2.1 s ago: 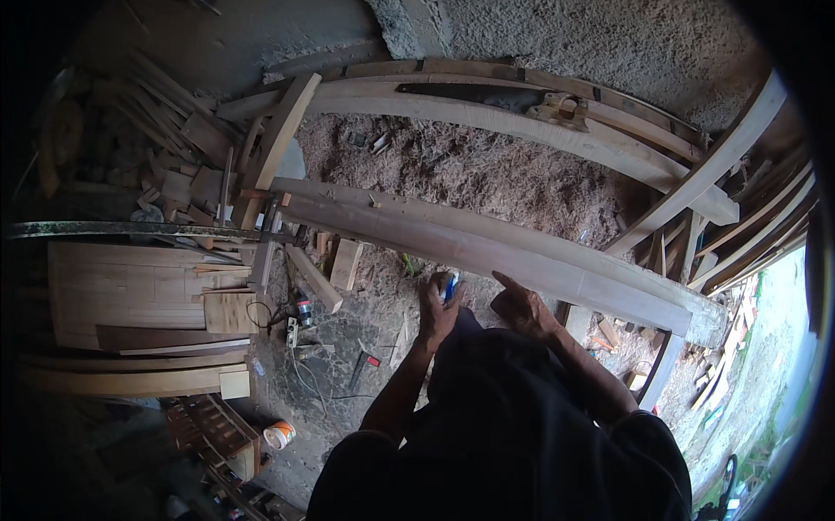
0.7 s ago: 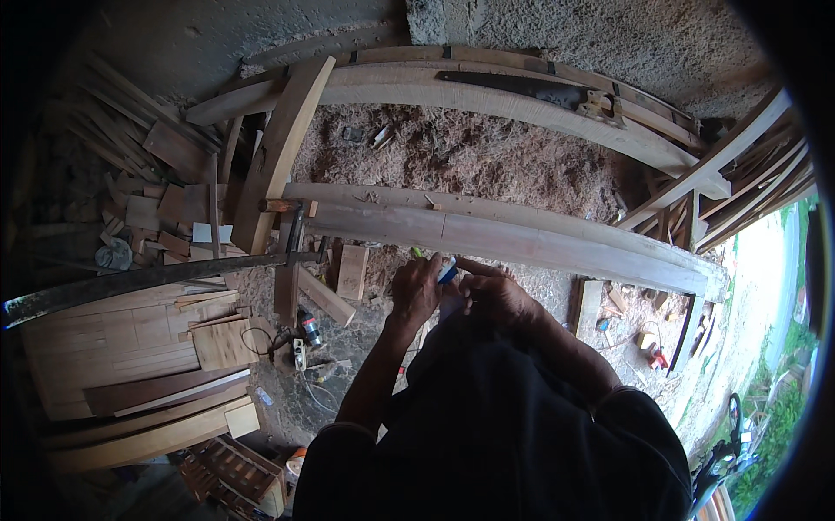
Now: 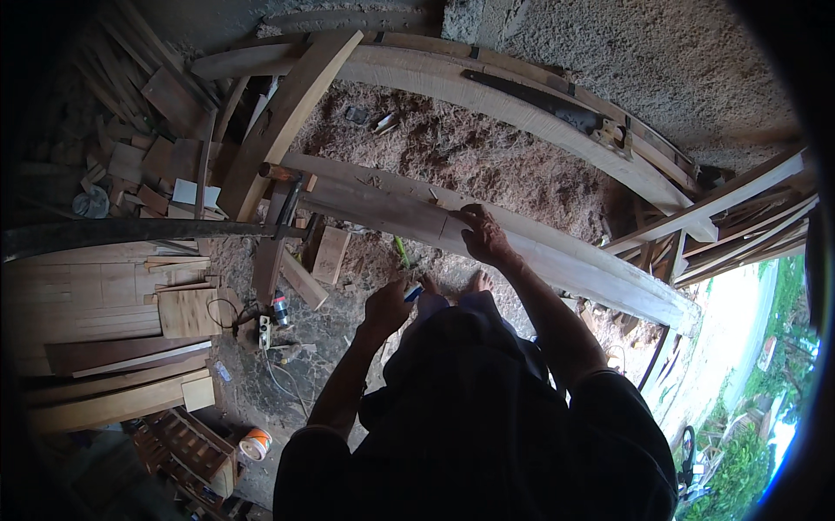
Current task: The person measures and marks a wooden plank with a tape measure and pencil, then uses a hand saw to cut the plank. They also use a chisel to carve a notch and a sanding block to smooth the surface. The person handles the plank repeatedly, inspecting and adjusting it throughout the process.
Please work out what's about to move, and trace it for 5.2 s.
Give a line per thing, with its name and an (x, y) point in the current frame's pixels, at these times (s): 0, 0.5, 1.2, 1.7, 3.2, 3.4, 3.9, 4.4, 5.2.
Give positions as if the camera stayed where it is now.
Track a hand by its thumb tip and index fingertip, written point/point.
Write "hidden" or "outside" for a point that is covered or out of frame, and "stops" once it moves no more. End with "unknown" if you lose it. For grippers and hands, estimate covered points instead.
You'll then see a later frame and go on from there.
blue and white glue container: (412, 293) (407, 309) stops
left hand: (416, 300)/(404, 289) (412, 308)/(400, 307) (419, 312)/(403, 306) (419, 316)/(404, 316) (419, 314)/(407, 310) (420, 313)/(407, 312) (419, 316)/(407, 314) (422, 320)/(409, 319) (419, 314)/(407, 311)
right hand: (468, 233)/(454, 212) (470, 232)/(451, 212) (469, 220)/(453, 213) (471, 235)/(447, 215) (466, 243)/(445, 224) (466, 244)/(444, 222) (471, 240)/(452, 216) (473, 229)/(445, 212) (460, 246)/(462, 238)

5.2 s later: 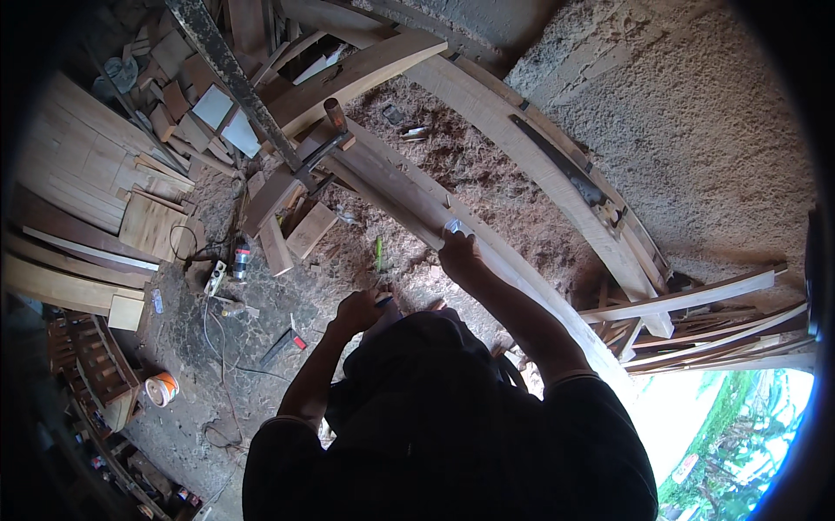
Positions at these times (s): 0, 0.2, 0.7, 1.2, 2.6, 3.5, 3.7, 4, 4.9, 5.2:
right hand: (449, 258)/(453, 252) (456, 257)/(446, 235) (457, 263)/(441, 237) (457, 262)/(441, 234) (460, 256)/(447, 231) (469, 241)/(458, 227) (467, 236)/(456, 223) (470, 236)/(463, 220) (465, 250)/(444, 224) (463, 254)/(444, 234)

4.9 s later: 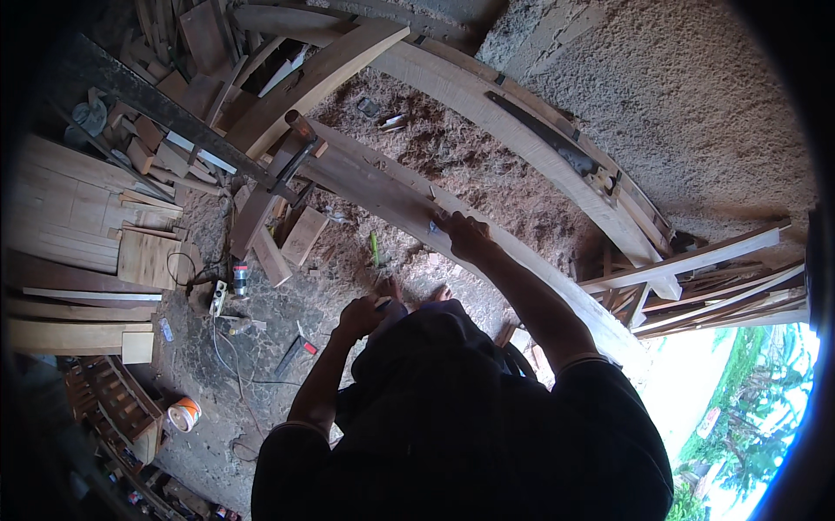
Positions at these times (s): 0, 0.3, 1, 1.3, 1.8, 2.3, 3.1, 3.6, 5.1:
blue and white glue container: (381, 302) (380, 301) (375, 294) (371, 295) (372, 296) (372, 294) (371, 293) (377, 290) (335, 390)
left hand: (388, 312)/(378, 304) (386, 307)/(374, 300) (386, 303)/(372, 299) (382, 305)/(371, 302) (385, 304)/(373, 299) (383, 306)/(374, 300) (383, 304)/(372, 299) (384, 305)/(373, 300) (362, 368)/(356, 377)
right hand: (457, 239)/(432, 215) (456, 243)/(434, 225) (446, 246)/(440, 227) (455, 252)/(434, 223) (460, 244)/(439, 222) (461, 234)/(450, 214) (440, 246)/(428, 217) (429, 256)/(424, 220) (456, 262)/(473, 230)

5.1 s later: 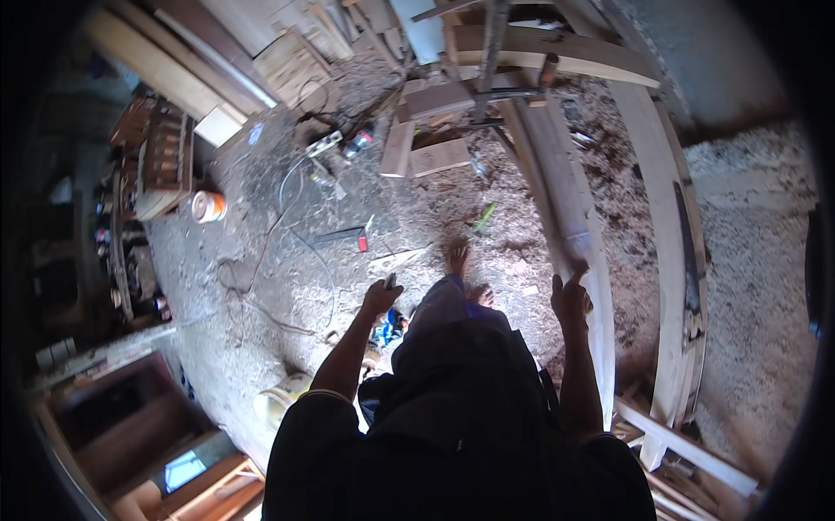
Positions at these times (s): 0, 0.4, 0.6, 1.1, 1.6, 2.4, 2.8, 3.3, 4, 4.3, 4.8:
blue and white glue container: (390, 281) (370, 298) (348, 293) (355, 272) stops
long thin wooden strip: (450, 8) (450, 8) (450, 8) (450, 8) (450, 8) (450, 8) (450, 8) outside (414, 4) (387, 73) (493, 247)
shorter thin wooden strip: hidden hidden hidden hidden hidden hidden hidden hidden hidden (377, 62) (509, 233)
left hand: (402, 290)/(388, 292) (374, 294)/(370, 301) (353, 283)/(348, 289) (341, 259)/(328, 266) (418, 208)/(415, 207) (440, 257)/(434, 257) (396, 125)/(396, 128) (436, 21)/(423, 3) (408, 57)/(404, 55) (383, 132)/(377, 129) (450, 289)/(444, 276)
right hand: (557, 276)/(587, 265) (581, 295)/(603, 274) (575, 301)/(599, 277) (571, 299)/(605, 282) (515, 315)/(520, 313) (521, 379)/(525, 371) (553, 211)/(565, 189) (534, 175)/(546, 147) (538, 182)/(547, 148) (554, 169)/(563, 147) (581, 352)/(613, 334)

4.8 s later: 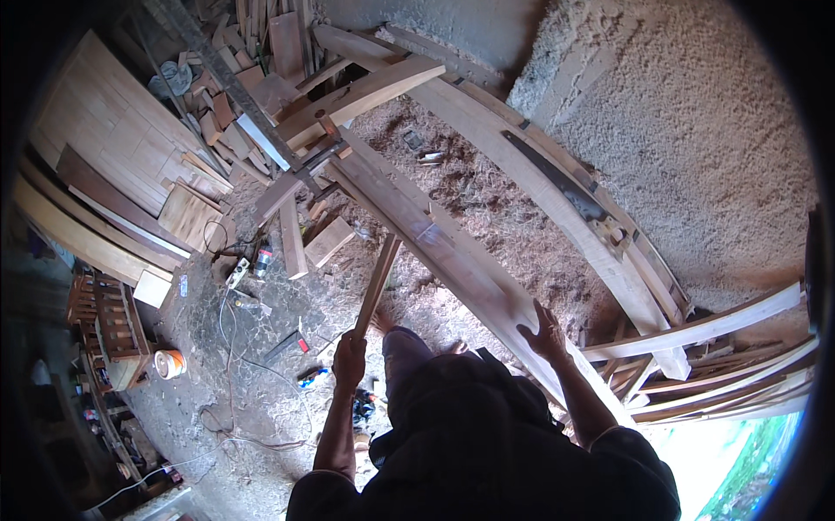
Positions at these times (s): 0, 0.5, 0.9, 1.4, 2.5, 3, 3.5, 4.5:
long thin wooden strip: (374, 289) (383, 302) (379, 307) (382, 307) (390, 313) (397, 298) (400, 314) (392, 325)
left hand: (361, 342)/(353, 334) (363, 346)/(358, 333) (363, 346)/(359, 333) (362, 346)/(359, 333) (366, 348)/(364, 334) (379, 337)/(368, 331) (381, 350)/(378, 342) (384, 358)/(391, 364)
right hand: (516, 331)/(536, 297) (528, 370)/(552, 331) (535, 364)/(550, 331) (540, 372)/(551, 333) (544, 370)/(553, 334) (543, 370)/(552, 333) (541, 371)/(551, 331) (538, 365)/(549, 330)

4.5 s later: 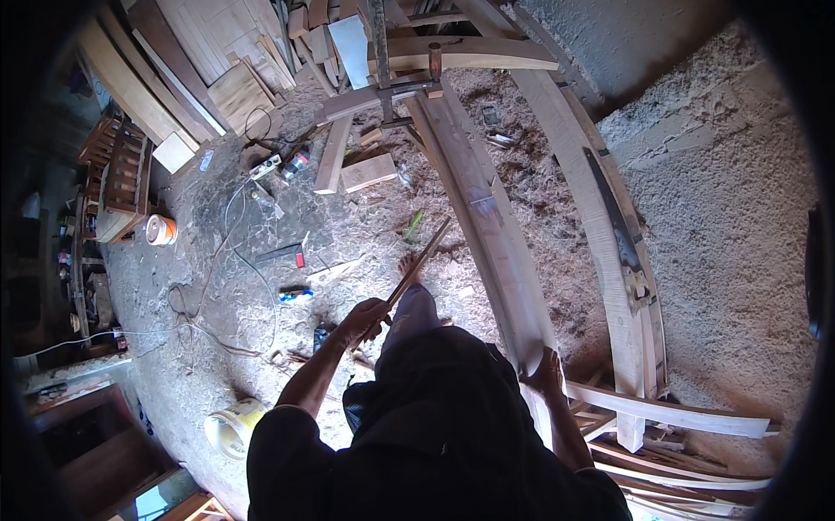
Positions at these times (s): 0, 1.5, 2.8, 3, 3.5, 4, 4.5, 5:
long thin wooden strip: (411, 274) (417, 257) (418, 254) (421, 255) (420, 256) (420, 249) (436, 233) (443, 225)
left hand: (385, 303)/(388, 312) (383, 283)/(383, 271) (382, 278)/(384, 268) (384, 280)/(386, 268) (384, 279)/(385, 266) (406, 263)/(408, 249) (421, 245)/(423, 236) (425, 237)/(427, 220)
right hand: (520, 374)/(544, 346) (523, 379)/(547, 347) (524, 284)/(527, 288) (522, 273)/(528, 283) (523, 274)/(529, 290) stops

